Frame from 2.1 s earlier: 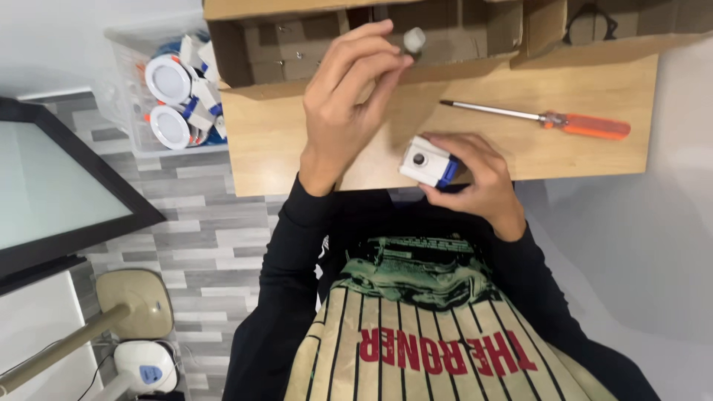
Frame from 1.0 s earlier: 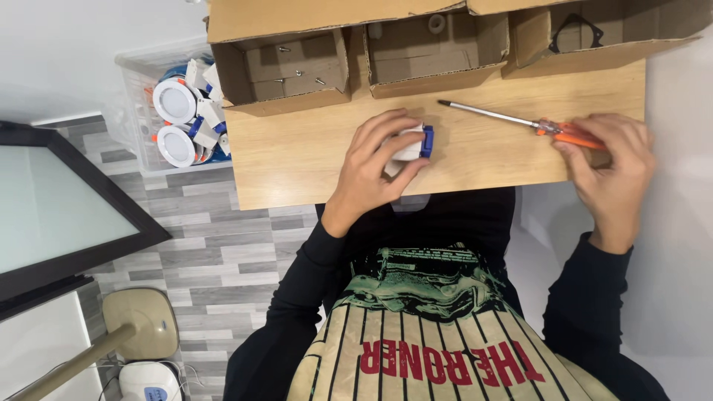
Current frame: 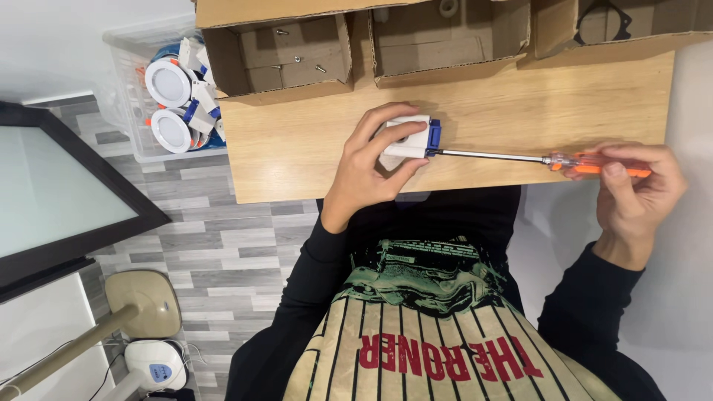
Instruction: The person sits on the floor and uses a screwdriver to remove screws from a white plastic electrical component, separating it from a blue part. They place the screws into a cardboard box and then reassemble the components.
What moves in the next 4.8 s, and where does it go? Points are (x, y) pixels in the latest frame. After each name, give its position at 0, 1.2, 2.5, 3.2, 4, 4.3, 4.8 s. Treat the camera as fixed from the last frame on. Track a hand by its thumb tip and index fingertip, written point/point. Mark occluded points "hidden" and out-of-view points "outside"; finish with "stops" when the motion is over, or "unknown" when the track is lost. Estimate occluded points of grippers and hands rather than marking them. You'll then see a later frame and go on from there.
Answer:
right hand: (608, 161)/(611, 153) (611, 159)/(603, 161) (580, 174)/(595, 162) (578, 176)/(592, 162) (579, 177)/(589, 151) (589, 160)/(580, 161) (584, 179)/(594, 155)

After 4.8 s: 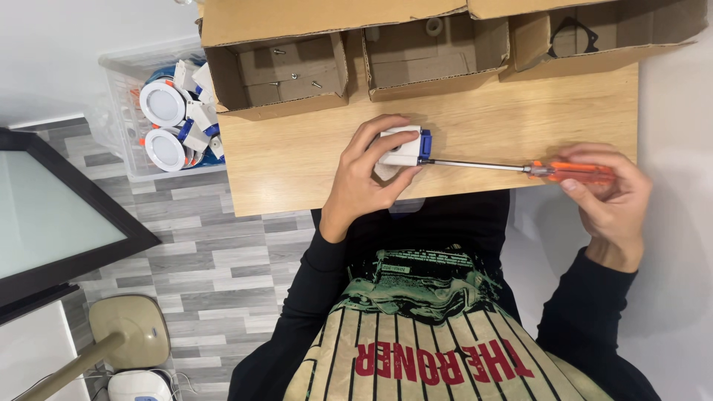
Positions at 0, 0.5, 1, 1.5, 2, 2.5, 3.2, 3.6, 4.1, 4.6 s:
orange-handled screwdriver: (521, 168) (523, 173) (521, 172) (526, 168) (523, 173) (521, 173) (519, 175) (520, 175) (529, 177) (540, 168)
left hand: (421, 164)/(415, 137) (421, 164)/(415, 137) (421, 165)/(415, 138) (421, 165)/(415, 138) (421, 164)/(414, 138) (422, 164)/(415, 137) (412, 162)/(411, 139) (414, 165)/(408, 141) (423, 170)/(418, 160) (319, 100)/(307, 105)
right hand: (567, 181)/(574, 159) (567, 177)/(573, 163) (566, 164)/(563, 158) (553, 188)/(581, 161) (567, 175)/(572, 165) (573, 168)/(563, 161) (569, 172)/(559, 163) (559, 183)/(569, 170) (573, 189)/(586, 179) (593, 188)/(602, 175)

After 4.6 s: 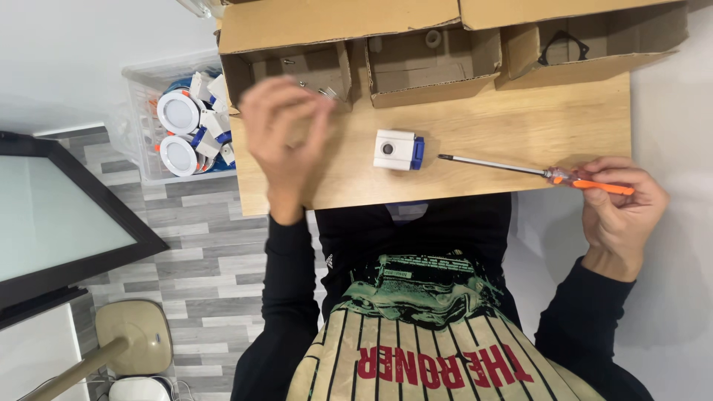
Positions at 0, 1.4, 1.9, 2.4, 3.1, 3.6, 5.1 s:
orange-handled screwdriver: (538, 173) (525, 184) (518, 181) (514, 182) stops
left hand: (326, 101)/(315, 105) (419, 179)/(414, 150) (423, 177)/(416, 144) stops
right hand: (590, 191)/(599, 179) (589, 193)/(592, 183) (574, 187)/(578, 179) (567, 179)/(557, 174) (544, 205)/(557, 182) (553, 190)/(553, 182) (557, 184)/(555, 179)

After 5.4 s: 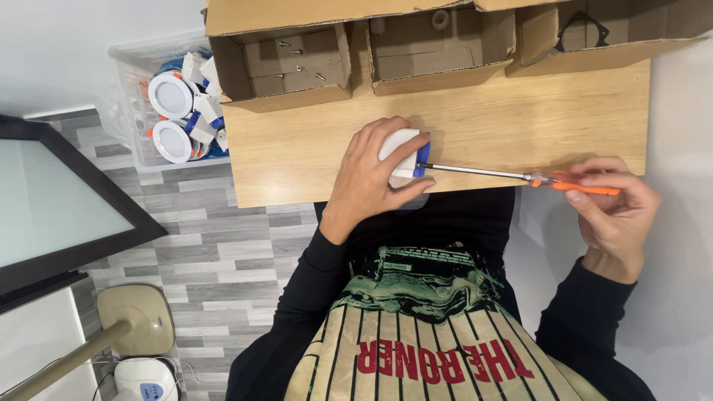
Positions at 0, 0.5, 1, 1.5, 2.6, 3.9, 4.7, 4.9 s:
orange-handled screwdriver: (524, 177) (522, 179) (518, 183) (526, 180) (524, 175) (543, 176) (546, 162) (550, 165)
small metal screw: hidden (423, 166) (422, 165) (423, 166) (423, 164) hidden (323, 37) (323, 37)
left hand: (434, 177)/(425, 137) (417, 170)/(426, 138) (415, 168)/(425, 137) (419, 170)/(425, 138) (416, 164)/(426, 138) (411, 148)/(407, 141) (421, 168)/(404, 123) (433, 176)/(414, 129)
right hand: (567, 193)/(582, 182) (561, 184)/(567, 172) (572, 174)/(556, 175) (567, 188)/(577, 176) (562, 189)/(572, 166) (596, 193)/(606, 183) (597, 186)/(615, 174) (617, 179)/(621, 167)

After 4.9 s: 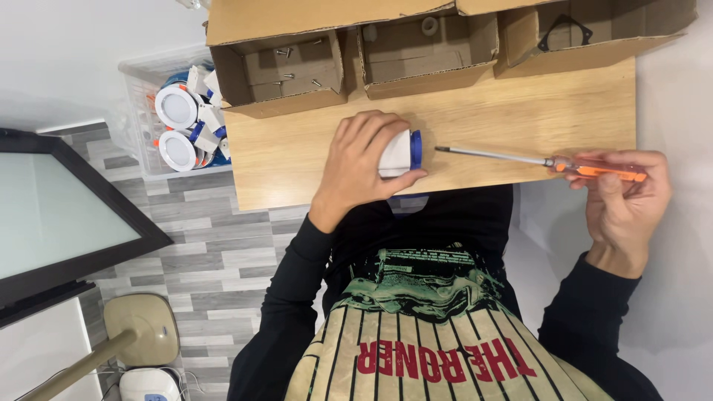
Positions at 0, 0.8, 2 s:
orange-handled screwdriver: (541, 162) (532, 164) (523, 180)
left hand: (426, 173)/(406, 128) (431, 174)/(414, 154) (425, 172)/(426, 155)
right hand: (606, 173)/(610, 162) (598, 165)/(596, 160) (582, 168)/(580, 189)

